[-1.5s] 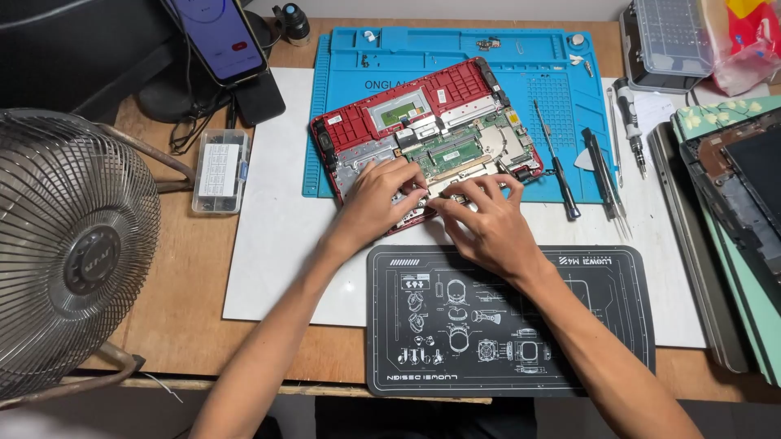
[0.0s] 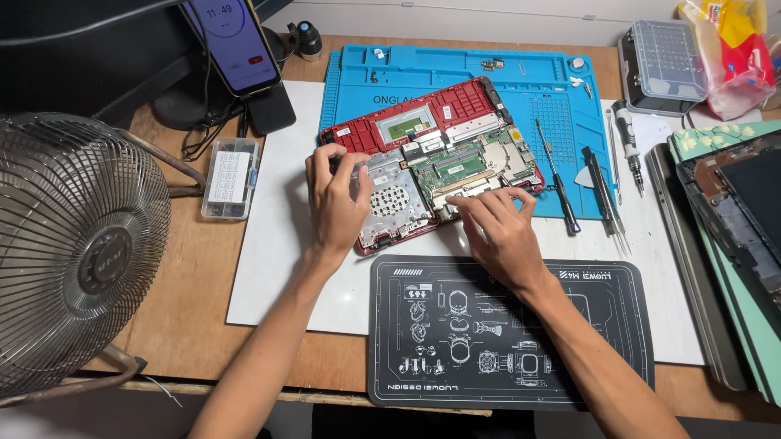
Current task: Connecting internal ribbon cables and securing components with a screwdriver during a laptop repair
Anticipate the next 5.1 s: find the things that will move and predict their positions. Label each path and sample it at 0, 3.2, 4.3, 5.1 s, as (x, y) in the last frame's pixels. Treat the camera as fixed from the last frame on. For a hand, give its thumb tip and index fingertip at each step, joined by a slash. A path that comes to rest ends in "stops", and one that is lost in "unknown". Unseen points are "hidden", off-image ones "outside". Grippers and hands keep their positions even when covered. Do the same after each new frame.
left hand: (361, 170)/(364, 163) (347, 175)/(337, 152) (341, 174)/(333, 183) (336, 164)/(327, 156)

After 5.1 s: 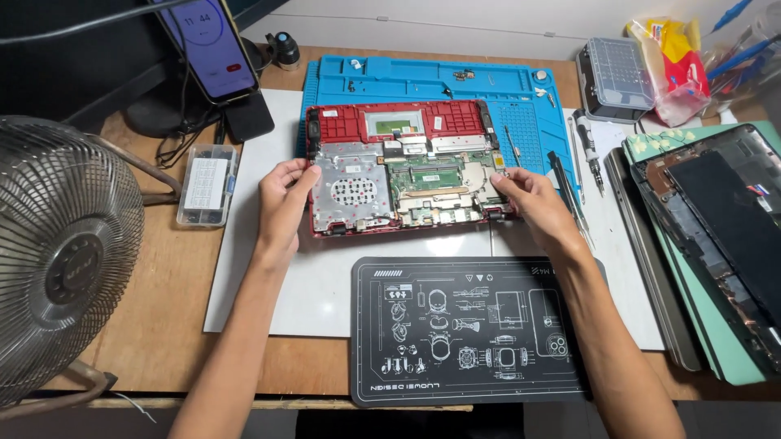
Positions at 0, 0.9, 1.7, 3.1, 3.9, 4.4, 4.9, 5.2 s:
red opened laptop: (408, 167) (397, 177) stops
left hand: (319, 169)/(310, 162) (323, 174)/(313, 155) (336, 188)/(314, 161) (457, 231)/(459, 226) (439, 243)/(449, 246) (435, 242)/(449, 242) (433, 238)/(456, 236) (432, 236)/(458, 235)
right hand: (491, 178)/(491, 178) (476, 203)/(490, 194) (476, 200)/(481, 194) (476, 250)/(472, 249) (474, 243)/(471, 242) (474, 241)/(469, 242) (471, 232)/(466, 232) (468, 230)/(464, 228)

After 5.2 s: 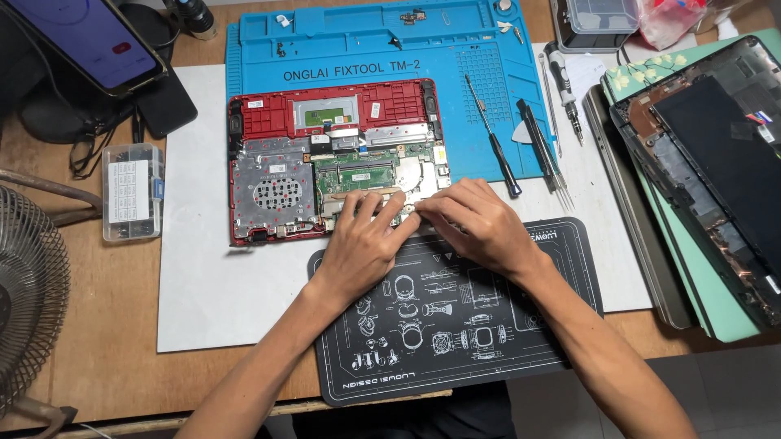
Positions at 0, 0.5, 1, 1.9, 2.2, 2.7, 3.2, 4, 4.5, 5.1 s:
left hand: (388, 221)/(418, 214) (400, 224)/(409, 222) (393, 223)/(416, 216) (403, 221)/(418, 204) (402, 225)/(423, 207) (401, 222)/(410, 217) (396, 220)/(412, 208) (395, 223)/(422, 204) (400, 224)/(424, 204) (405, 222)/(422, 204)
right hand: (427, 210)/(421, 209) (432, 213)/(426, 217) (436, 212)/(432, 220) (448, 199)/(436, 195) (438, 207)/(431, 201) (433, 204)/(428, 199) (438, 205)/(435, 203) (465, 202)/(452, 202) (466, 205)/(446, 206) (451, 198)/(445, 199)

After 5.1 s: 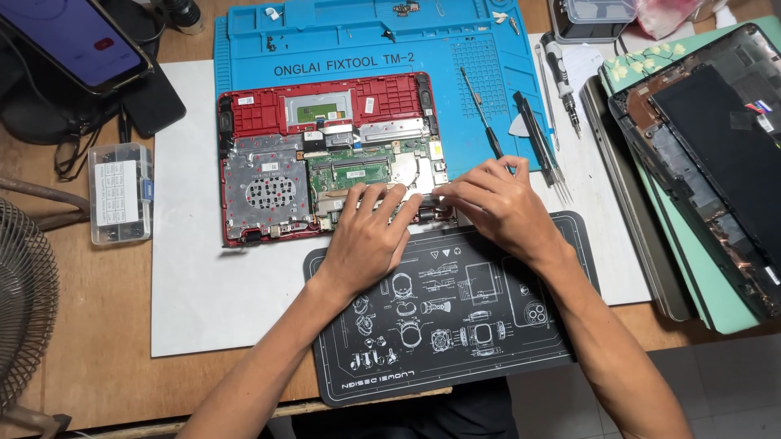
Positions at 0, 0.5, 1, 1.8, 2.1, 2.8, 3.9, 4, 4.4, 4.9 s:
left hand: (401, 219)/(418, 201) (403, 220)/(418, 200) (405, 221)/(418, 200) (413, 222)/(420, 202) (413, 223)/(418, 199) (402, 219)/(422, 197) (410, 207)/(415, 200) (413, 207)/(415, 202) (415, 211)/(416, 197) (416, 215)/(418, 198)
right hand: (447, 194)/(441, 195) (449, 193)/(441, 200) (451, 199)/(439, 202) (449, 200)/(443, 202) (456, 224)/(443, 193) (442, 225)/(439, 200) (431, 210)/(430, 200) (430, 211)/(428, 202) (429, 212)/(427, 197) (437, 213)/(430, 196)

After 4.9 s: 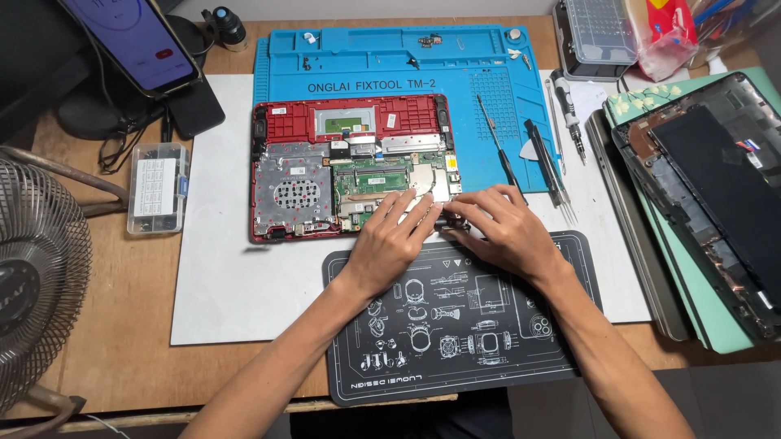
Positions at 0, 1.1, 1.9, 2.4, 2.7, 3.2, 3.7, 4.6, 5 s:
left hand: (431, 225)/(435, 209) (435, 231)/(413, 181) (433, 232)/(410, 190) (429, 230)/(411, 188) (428, 232)/(430, 199) (427, 227)/(424, 211) (425, 226)/(423, 210) (424, 226)/(430, 208) (425, 226)/(432, 209)
right hand: (452, 224)/(447, 206) outside (446, 176)/(444, 171) (469, 165)/(462, 157) (472, 165)/(471, 163) (472, 160)/(470, 165) (458, 180)/(462, 183) (452, 211)/(455, 207) (453, 210)/(455, 209)

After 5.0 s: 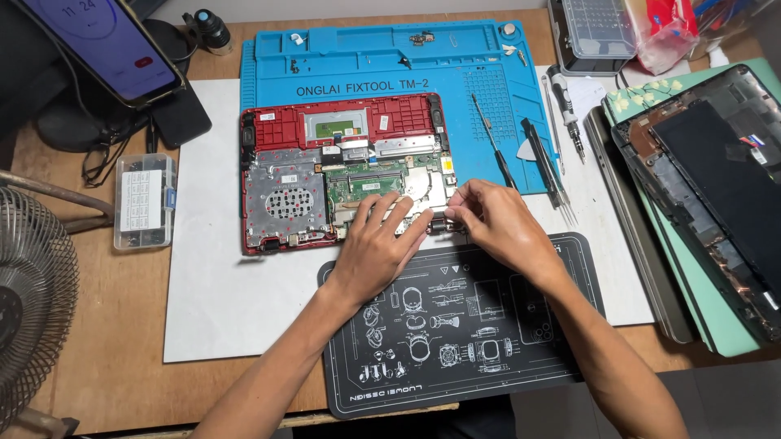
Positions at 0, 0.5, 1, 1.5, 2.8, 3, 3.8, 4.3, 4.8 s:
black tweezers: (544, 165) (544, 165) (544, 165) (544, 165) (541, 149) (560, 160) (514, 209) (506, 211) (506, 209)
right hand: (451, 215)/(453, 214) (452, 213)/(454, 214) (464, 191)/(466, 191) (554, 130)/(549, 123) (540, 155)/(538, 140) (543, 148)/(532, 136) (507, 210)/(500, 208) (497, 223)/(492, 213) (494, 218)/(496, 221)

